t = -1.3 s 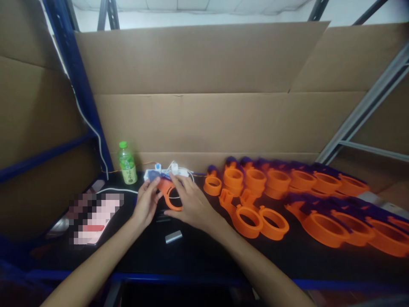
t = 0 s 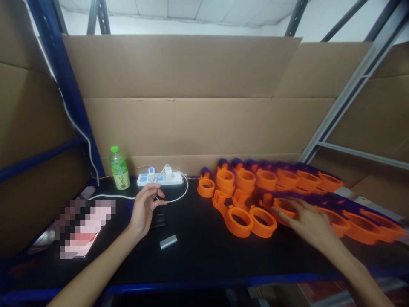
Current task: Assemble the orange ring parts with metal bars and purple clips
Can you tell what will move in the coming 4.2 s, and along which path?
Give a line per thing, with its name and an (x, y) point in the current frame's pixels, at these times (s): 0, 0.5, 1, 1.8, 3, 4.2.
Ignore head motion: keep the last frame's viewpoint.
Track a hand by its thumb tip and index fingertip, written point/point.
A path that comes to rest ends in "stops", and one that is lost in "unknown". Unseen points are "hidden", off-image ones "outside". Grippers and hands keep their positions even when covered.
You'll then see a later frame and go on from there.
orange ring part with purple clip: (282, 209) (276, 217) stops
orange ring part: (259, 219) (258, 218) (260, 202) (148, 203) (152, 210) (158, 221)
small metal bar: (168, 240) (168, 240) (168, 240) (168, 240) (170, 238) (185, 192)
left hand: (156, 189)/(159, 186) (160, 198)/(163, 189) (163, 196)/(166, 186) (143, 174)/(155, 173) (151, 179)/(161, 181) (168, 191)/(172, 193)
right hand: (275, 207)/(279, 202) (261, 210)/(258, 203) (265, 197)/(261, 197) (175, 243)/(168, 232) (175, 239)/(182, 230) (188, 191)/(189, 194)

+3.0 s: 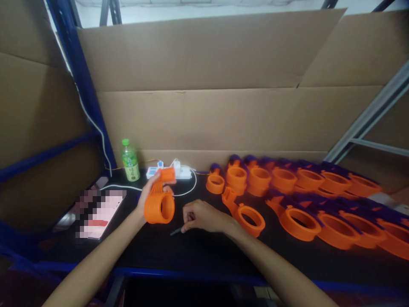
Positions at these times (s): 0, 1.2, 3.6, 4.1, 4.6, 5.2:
orange ring part: (160, 202) (166, 213) hidden (157, 200) (167, 211) (172, 220)
small metal bar: (177, 230) (194, 187) hidden hidden hidden (180, 183)
thin black strip: hidden hidden hidden (175, 216) (188, 183) (182, 186)
left hand: (160, 172)/(169, 175) (176, 185)/(180, 187) unknown
right hand: (182, 232)/(189, 224) (196, 186)/(198, 189) (173, 221)/(171, 215) (181, 216)/(173, 212) (194, 189)/(189, 181) (191, 193)/(185, 184)

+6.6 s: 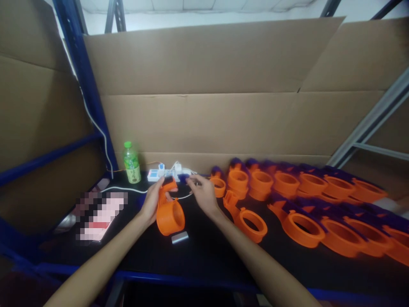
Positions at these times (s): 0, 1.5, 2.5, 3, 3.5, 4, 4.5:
orange ring part: (170, 213) (172, 220) (175, 222) (182, 214) (165, 197) (170, 200) (175, 203)
small purple cap: (184, 178) (174, 186) (174, 187) (174, 179) (146, 171) (149, 173) (155, 176)
left hand: (164, 177)/(171, 182) (171, 187)/(169, 183) (172, 194)/(170, 188) (173, 183)/(178, 185) (147, 168)/(157, 169) (151, 171)/(158, 170) (160, 176)/(165, 172)
right hand: (188, 178)/(186, 177) (181, 193)/(177, 189) (180, 195)/(175, 189) (182, 186)/(177, 180) unknown

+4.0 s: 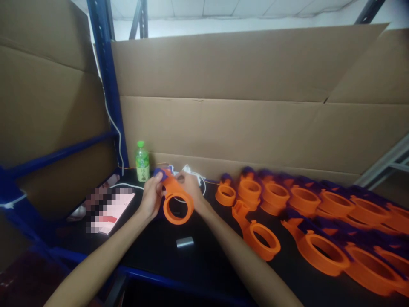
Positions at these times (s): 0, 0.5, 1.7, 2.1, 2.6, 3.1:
orange ring part: (177, 203) (183, 207) stops
left hand: (161, 172)/(167, 171) (169, 178)/(174, 174) (172, 181)/(173, 175) stops

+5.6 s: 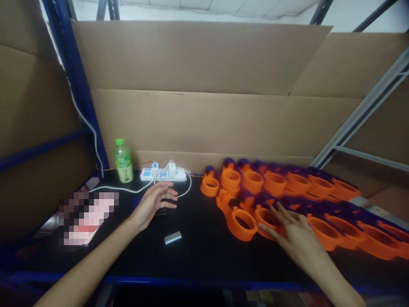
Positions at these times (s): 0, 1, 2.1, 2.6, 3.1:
orange ring part: (239, 220) (165, 219) (161, 227) (162, 231) (182, 239)
small metal bar: (173, 238) hidden (190, 196) (188, 194) (178, 195)
left hand: (167, 186)/(173, 184) (162, 179)/(171, 183) (168, 182)/(171, 192) (174, 188)/(174, 198) (187, 207)/(185, 206)
right hand: (263, 221)/(266, 207) (183, 206)/(177, 199) (192, 193)/(192, 196) (193, 195)/(195, 201) (185, 192)/(184, 196)

